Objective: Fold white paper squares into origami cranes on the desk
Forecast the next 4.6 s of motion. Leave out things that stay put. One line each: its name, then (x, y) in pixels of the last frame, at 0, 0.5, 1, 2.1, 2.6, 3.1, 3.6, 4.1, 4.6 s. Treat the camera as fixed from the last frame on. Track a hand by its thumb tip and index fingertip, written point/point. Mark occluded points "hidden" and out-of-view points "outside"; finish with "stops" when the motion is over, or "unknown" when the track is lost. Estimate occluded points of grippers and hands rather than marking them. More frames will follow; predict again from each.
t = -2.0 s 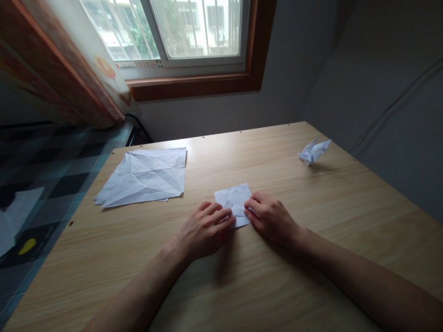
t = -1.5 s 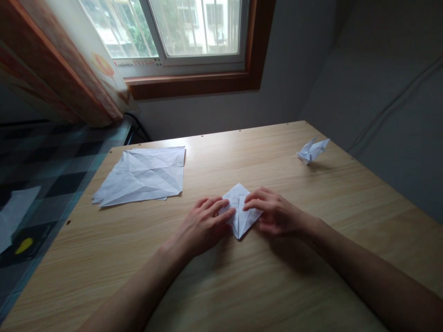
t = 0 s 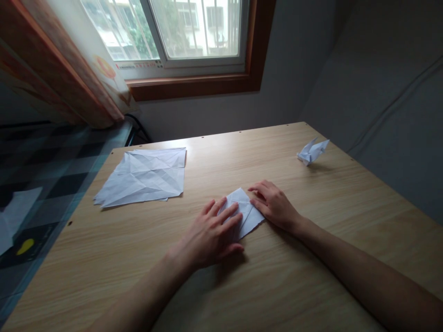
folded white origami paper: (242, 213) (239, 214) (236, 218) (230, 210) (242, 219) (237, 208) (234, 204) stops
left hand: (241, 247)/(242, 219) (236, 239)/(240, 220) (242, 248)/(242, 217) (225, 210)/(227, 213) (225, 217)/(233, 201) (234, 229)/(233, 207) (228, 229)/(233, 220) (222, 211)/(218, 208) (226, 219)/(234, 211)
right hand: (252, 200)/(248, 194) (248, 203)/(251, 186) (245, 211)/(246, 194) (235, 219)/(233, 212) (250, 215)/(247, 215) (242, 215)/(242, 211) (248, 219)/(252, 224) (246, 213)/(250, 218) (248, 213)/(248, 217)

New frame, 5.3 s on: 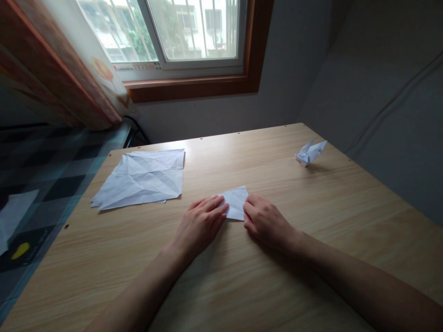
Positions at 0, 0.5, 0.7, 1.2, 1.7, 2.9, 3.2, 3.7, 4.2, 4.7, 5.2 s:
folded white origami paper: (233, 203) (233, 204) (233, 204) (233, 202) (236, 204) (235, 215) (237, 214) (237, 211) (236, 214) (238, 220) (241, 218)
left hand: (225, 214)/(229, 208) (222, 214)/(228, 206) (218, 212)/(227, 205) (220, 226)/(234, 216) (223, 222)/(228, 206) (232, 233)/(234, 206) (237, 241)/(234, 209) (234, 238)/(242, 215) (239, 250)/(236, 209) (238, 255)/(231, 195) (235, 248)/(232, 202)
right hand: (247, 215)/(246, 218) (248, 215)/(247, 218) (248, 215)/(247, 219) (247, 213)/(248, 215) (245, 234)/(236, 236) (243, 209)/(235, 204) (245, 204)/(242, 197) (257, 198)/(251, 193) (249, 217)/(236, 200) (252, 210)/(249, 221) (257, 216)/(250, 217)

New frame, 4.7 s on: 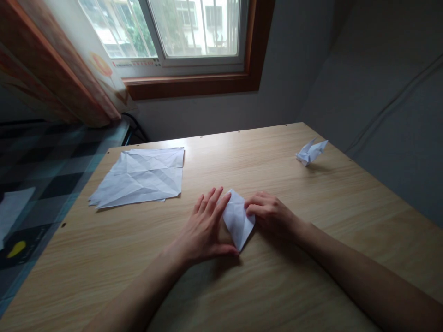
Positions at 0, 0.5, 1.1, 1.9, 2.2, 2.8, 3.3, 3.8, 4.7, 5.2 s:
folded white origami paper: (238, 219) (241, 218) (240, 219) (239, 219) (239, 218) (232, 210) (232, 210) (231, 211) (234, 209) (231, 202)
left hand: (238, 254)/(231, 195) (235, 247)/(232, 201) (233, 236)/(221, 234) (234, 233)/(222, 233) (234, 231)/(222, 227) (221, 220)/(217, 233) (221, 224)/(219, 230) (229, 226)/(227, 190) (232, 231)/(226, 192) (223, 218)/(233, 215)
right hand: (252, 209)/(250, 220) (257, 216)/(250, 216) (260, 224)/(250, 217) (259, 213)/(257, 219) (257, 205)/(258, 210) (235, 224)/(230, 227) (230, 238)/(224, 221) (230, 237)/(227, 223) (237, 234)/(225, 211) (242, 230)/(234, 221)

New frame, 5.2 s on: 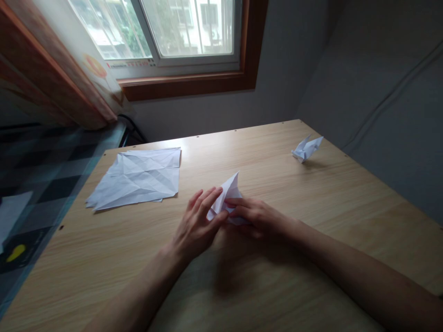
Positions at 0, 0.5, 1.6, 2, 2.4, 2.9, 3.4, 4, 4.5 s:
left hand: (219, 217)/(229, 213) (226, 220)/(229, 195) (225, 218)/(224, 217) (221, 214)/(223, 209) (218, 212)/(210, 212) (217, 208)/(216, 206) (223, 216)/(221, 212) (219, 206)/(211, 207) (214, 202)/(211, 181)
right hand: (238, 228)/(230, 219) (236, 232)/(229, 223) (236, 225)/(237, 221) (237, 222)/(238, 221) (239, 219)/(241, 222) (239, 215)/(244, 219) (236, 219)/(234, 215) (238, 220)/(234, 217) (237, 221)/(230, 220)

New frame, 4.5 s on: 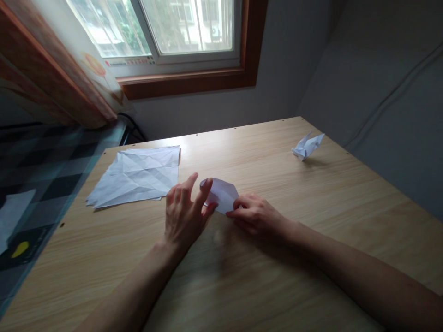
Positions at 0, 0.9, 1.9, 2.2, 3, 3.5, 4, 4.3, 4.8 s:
folded white origami paper: (221, 196) (225, 195) (231, 199) (233, 204) (233, 202) (230, 200) (230, 195) (232, 199) (235, 216)
left hand: (213, 201)/(208, 179) (229, 224)/(231, 214) (224, 223)/(228, 224) (232, 234)/(227, 225) (230, 230)/(228, 225) (223, 223)/(231, 218) (224, 223)/(231, 218) (223, 224)/(231, 218) (223, 218)/(223, 213)
right hand: (236, 220)/(229, 218) (239, 218)/(230, 215) (241, 211)/(237, 212) (250, 209)/(250, 215) (246, 204)/(248, 211) (242, 214)/(232, 216) (241, 203)/(244, 189) (245, 197)/(241, 187) (240, 204)/(235, 206)

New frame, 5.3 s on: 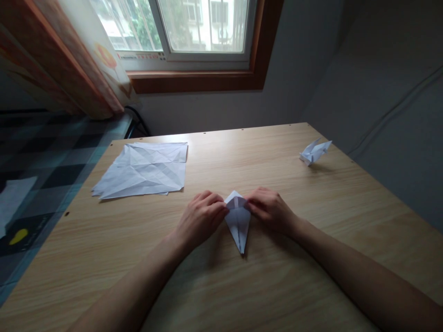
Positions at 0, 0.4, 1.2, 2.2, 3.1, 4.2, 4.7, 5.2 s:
folded white origami paper: (238, 219) (239, 221) (239, 222) (236, 203) (241, 218) stops
left hand: (228, 210)/(226, 213) (225, 204)/(221, 215) (232, 229)/(236, 210) (229, 215)/(227, 219) (236, 229)/(229, 215) (224, 209)/(230, 204) (226, 212)/(228, 203) (226, 211)/(225, 194)
right hand: (248, 204)/(243, 205) (254, 207)/(247, 210) (241, 257)/(244, 219) (246, 218)/(247, 220) (255, 212)/(243, 209) (246, 202)/(248, 195) (254, 200)/(252, 198) (251, 205)/(253, 207)

